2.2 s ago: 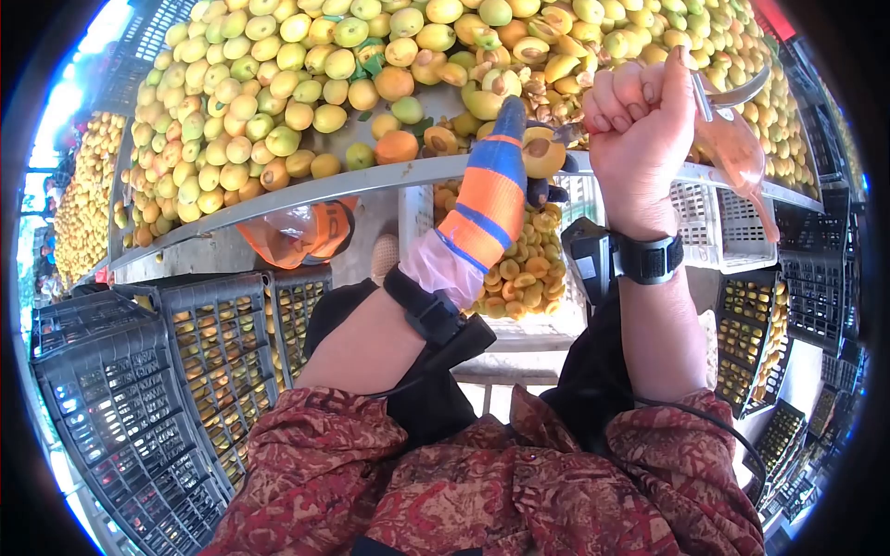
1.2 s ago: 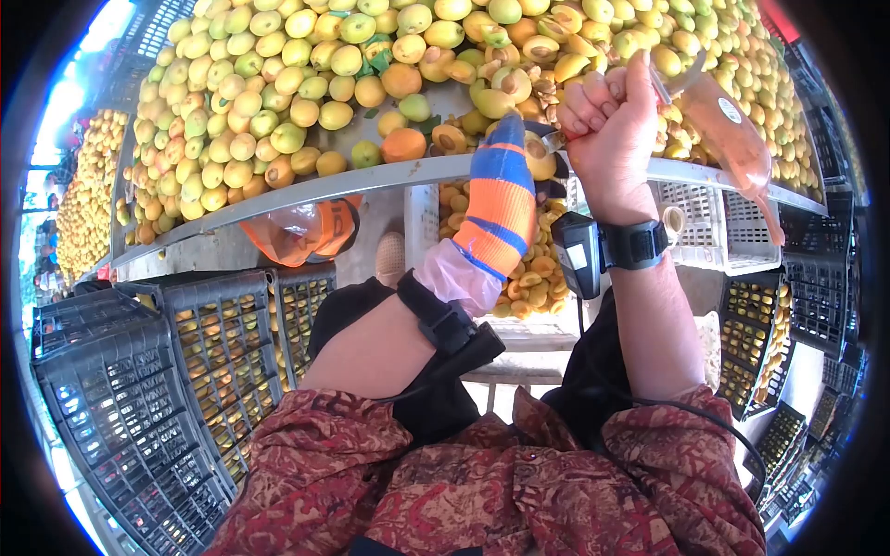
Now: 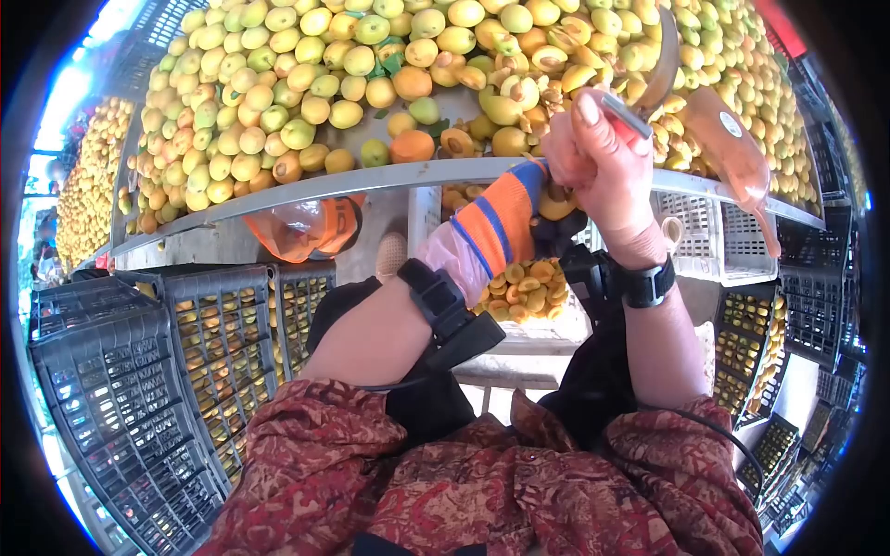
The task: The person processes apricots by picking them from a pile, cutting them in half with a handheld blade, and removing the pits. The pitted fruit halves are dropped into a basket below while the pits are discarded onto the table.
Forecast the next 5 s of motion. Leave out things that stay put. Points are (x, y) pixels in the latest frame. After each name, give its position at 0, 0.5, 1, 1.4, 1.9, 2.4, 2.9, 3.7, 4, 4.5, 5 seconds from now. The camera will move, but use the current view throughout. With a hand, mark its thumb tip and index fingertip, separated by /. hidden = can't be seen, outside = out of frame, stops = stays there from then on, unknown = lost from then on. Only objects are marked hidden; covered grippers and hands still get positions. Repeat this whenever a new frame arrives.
red-handled curved pitting knife: (616, 125) (568, 119) (564, 121) (555, 112) (548, 101) (506, 101) (626, 94) (665, 120) (652, 104) (636, 120) (656, 134)
yellow apricot half: (556, 200) (541, 164) (525, 129) (513, 111) hidden hidden hidden hidden hidden hidden hidden
yellow apricot half: hidden hidden hidden hidden hidden hidden (514, 127) (569, 157) (565, 159) (555, 161) (588, 161)
left hand: (580, 209)/(585, 200) (509, 92)/(527, 86) (494, 97)/(516, 102) (473, 89)/(502, 91) (574, 234)/(547, 213) (426, 111)/(445, 110) (490, 106)/(508, 107) (559, 118)/(569, 134) (551, 124)/(558, 140) (556, 139)/(547, 130) (572, 131)/(584, 140)
right hand: (585, 95)/(584, 143) (540, 109)/(542, 140) (539, 120)/(547, 131) (521, 102)/(522, 108) (533, 107)/(548, 103) (495, 120)/(514, 103) (630, 57)/(610, 96) (681, 80)/(655, 118) (664, 69)/(637, 117) (645, 88)/(624, 126) (668, 100)/(642, 126)

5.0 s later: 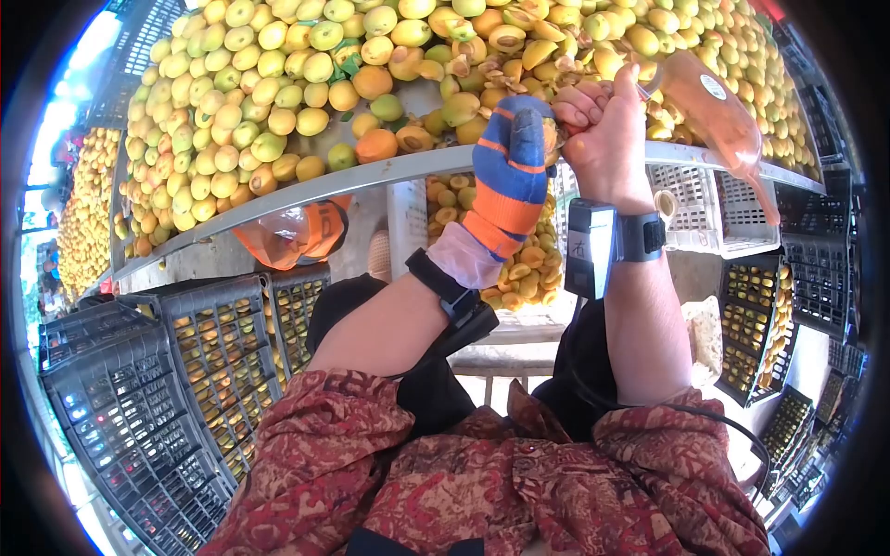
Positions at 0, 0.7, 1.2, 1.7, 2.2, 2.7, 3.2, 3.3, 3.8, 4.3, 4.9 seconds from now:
red-handled curved pitting knife: (623, 101) (611, 63) (519, 113) (550, 69) (454, 101) (450, 88) (601, 57) (607, 57) (598, 77) (622, 61) (557, 37)
yellow apricot half: (547, 139) (513, 134) (490, 138) (518, 143) hidden hidden hidden hidden hidden hidden hidden
yellow apricot half: hidden hidden hidden hidden hidden (427, 124) (505, 126) (511, 124) (513, 124) (504, 116) (474, 114)
left hand: (522, 110)/(542, 117) (486, 103)/(522, 113) (445, 67)/(490, 92) (486, 89)/(514, 120) (503, 192)/(496, 192) (385, 93)/(421, 88) (479, 102)/(496, 100) (501, 132)/(494, 100) (478, 97)/(497, 100) (459, 83)/(502, 105) (427, 69)/(474, 106)
right hand: (633, 64)/(607, 95) (605, 18)/(588, 62) (483, 151)/(486, 115) (517, 65)/(519, 88) (453, 118)/(459, 92) (414, 83)/(425, 97) (588, 4)/(588, 68) (609, 7)/(591, 70) (599, 34)/(583, 79) (611, 22)/(607, 54) (515, 34)/(533, 35)

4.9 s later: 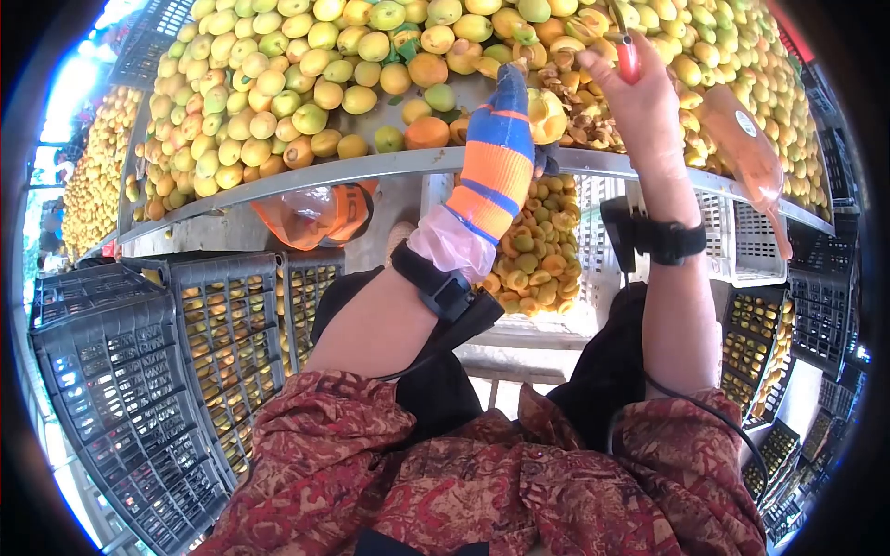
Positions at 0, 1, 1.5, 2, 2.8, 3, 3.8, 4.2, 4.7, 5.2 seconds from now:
red-handled curved pitting knife: (627, 58) (623, 69) (648, 78) (672, 94) (657, 94) (664, 84) (709, 100) (701, 91) (680, 81) (683, 78)
yellow apricot half: hidden hidden hidden hidden hidden (544, 80) (581, 121) (604, 141) (585, 132) hidden
left hand: (509, 65)/(543, 109) (551, 129)/(523, 107) (536, 107)/(517, 102) (518, 106)/(503, 94) (510, 96)/(493, 72) (545, 78)/(529, 71) (546, 76)/(587, 103) (584, 90)/(601, 117) (567, 100)/(585, 120) (526, 18)/(518, 2)
right hand: (592, 48)/(602, 52) (588, 67)/(600, 69) (619, 73)/(630, 83) (644, 86)/(653, 94) (624, 82)/(628, 90) (638, 63)/(625, 72) (719, 62)/(698, 103) (693, 43)/(676, 103) (677, 47)/(663, 91) (675, 42)/(670, 74)

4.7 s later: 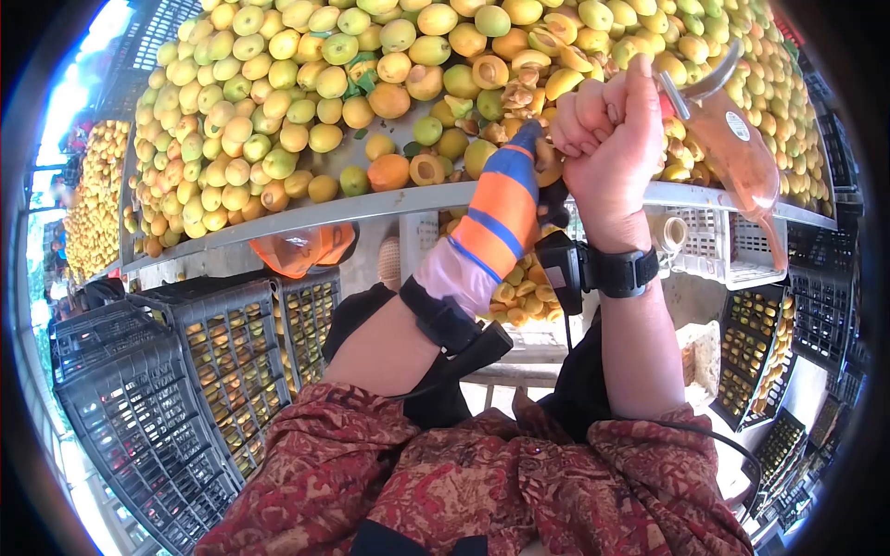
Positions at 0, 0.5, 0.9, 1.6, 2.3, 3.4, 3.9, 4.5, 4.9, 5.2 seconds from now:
red-handled curved pitting knife: (647, 108) (653, 98) (644, 84) (495, 54) (678, 106) (639, 89) (516, 119) (506, 130) (590, 80) (593, 62)
yellow-green apricot piece: hidden (455, 57) (420, 81) hidden hidden hidden hidden hidden hidden hidden
yellow apricot half: hidden hidden (480, 72) (450, 88) (529, 133) (536, 167) (489, 137) (462, 124) (529, 174) hidden
left hand: (526, 129)/(546, 149) (465, 49)/(454, 33) (423, 75)/(425, 81) (381, 91)/(412, 87) (495, 108)/(525, 111) (529, 141)/(553, 151) (474, 114)/(491, 108) (452, 111)/(469, 106) (523, 155)/(530, 137) (550, 216)/(552, 193)
right hand: (643, 66)/(624, 122) (644, 55)/(638, 94) (597, 58)/(604, 89) (460, 92)/(486, 77) (695, 51)/(662, 103) (645, 48)/(622, 105) (492, 148)/(511, 118) (486, 145)/(491, 121) (554, 74)/(565, 84) (575, 68)/(595, 62)

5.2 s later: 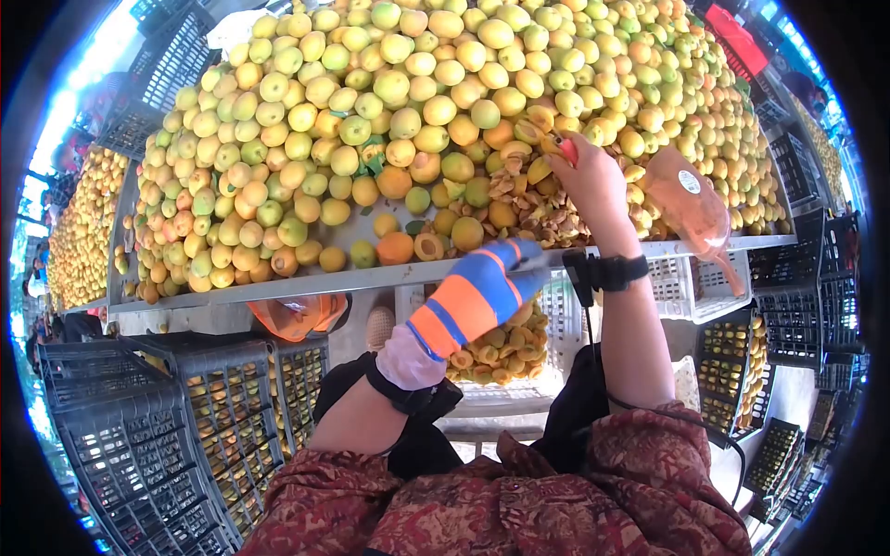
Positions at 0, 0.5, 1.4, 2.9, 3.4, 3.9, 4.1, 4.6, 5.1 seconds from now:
red-handled curved pitting knife: (567, 150) (555, 172) (607, 191) (547, 197) (558, 161) (593, 168) (610, 194) (600, 197) (594, 190)
yellow apricot half: hidden (472, 190) (526, 243) (500, 243) hidden hidden hidden hidden hidden
yellow apricot half: hidden hidden hidden hidden hidden (475, 219) (507, 235) (527, 249) (520, 258)
left hand: (536, 282)/(536, 263) (444, 181)/(463, 166) (508, 195)/(523, 225) (516, 220)/(513, 237) (524, 234)/(516, 230) (451, 183)/(482, 192) (481, 196)/(511, 210) (517, 219)/(522, 234) (511, 226)/(533, 235)
right hand: (553, 157)/(569, 149) (510, 171)/(508, 167) (625, 150)/(592, 197) (513, 202)/(516, 203) (549, 175)/(553, 157) (592, 139)/(569, 180) (622, 146)/(604, 195) (601, 160)/(588, 208) (576, 159)/(575, 209)

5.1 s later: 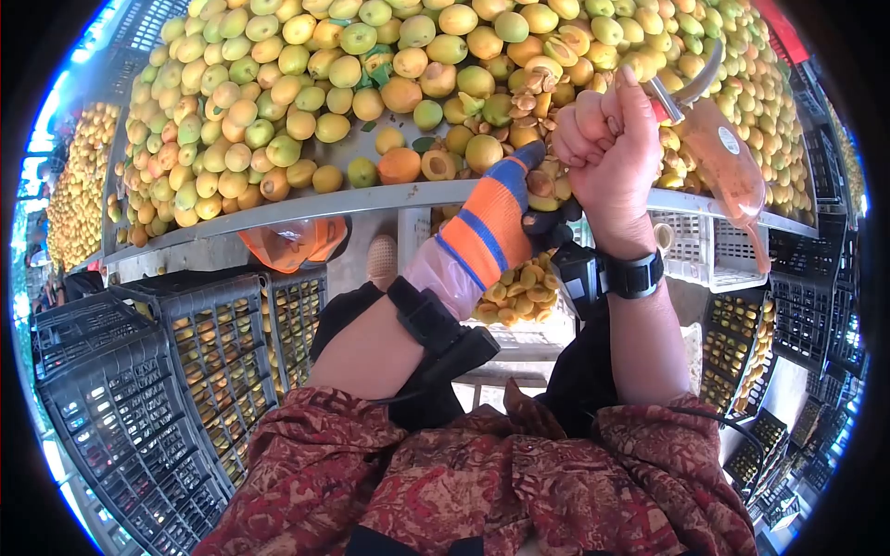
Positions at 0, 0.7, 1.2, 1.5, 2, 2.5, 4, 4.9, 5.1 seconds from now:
red-handled curved pitting knife: (647, 114) (556, 115) (554, 116) (615, 101) (558, 110) (611, 94) (673, 96) (683, 127) (665, 127)
yellow apricot half: (547, 185) (515, 129) (518, 132) (510, 117) (513, 110) (517, 142) hidden hidden hidden
orange-yellow apricot half: hidden hidden hidden hidden hidden hidden (531, 80) (566, 173) (563, 178)
left hand: (539, 147)/(564, 160) (479, 94)/(507, 100) (490, 108)/(503, 102) (479, 92)/(502, 88) (496, 95)/(507, 90) (497, 113)/(521, 125) (492, 108)/(527, 120) (534, 132)/(563, 155) (536, 136)/(560, 161)
right hand: (627, 74)/(623, 132) (512, 115)/(538, 123) (521, 123)/(539, 123) (595, 79)/(582, 94) (524, 113)/(529, 135) (557, 94)/(577, 114) (656, 92)/(642, 88) (677, 88)/(662, 142) (664, 87)/(655, 139)

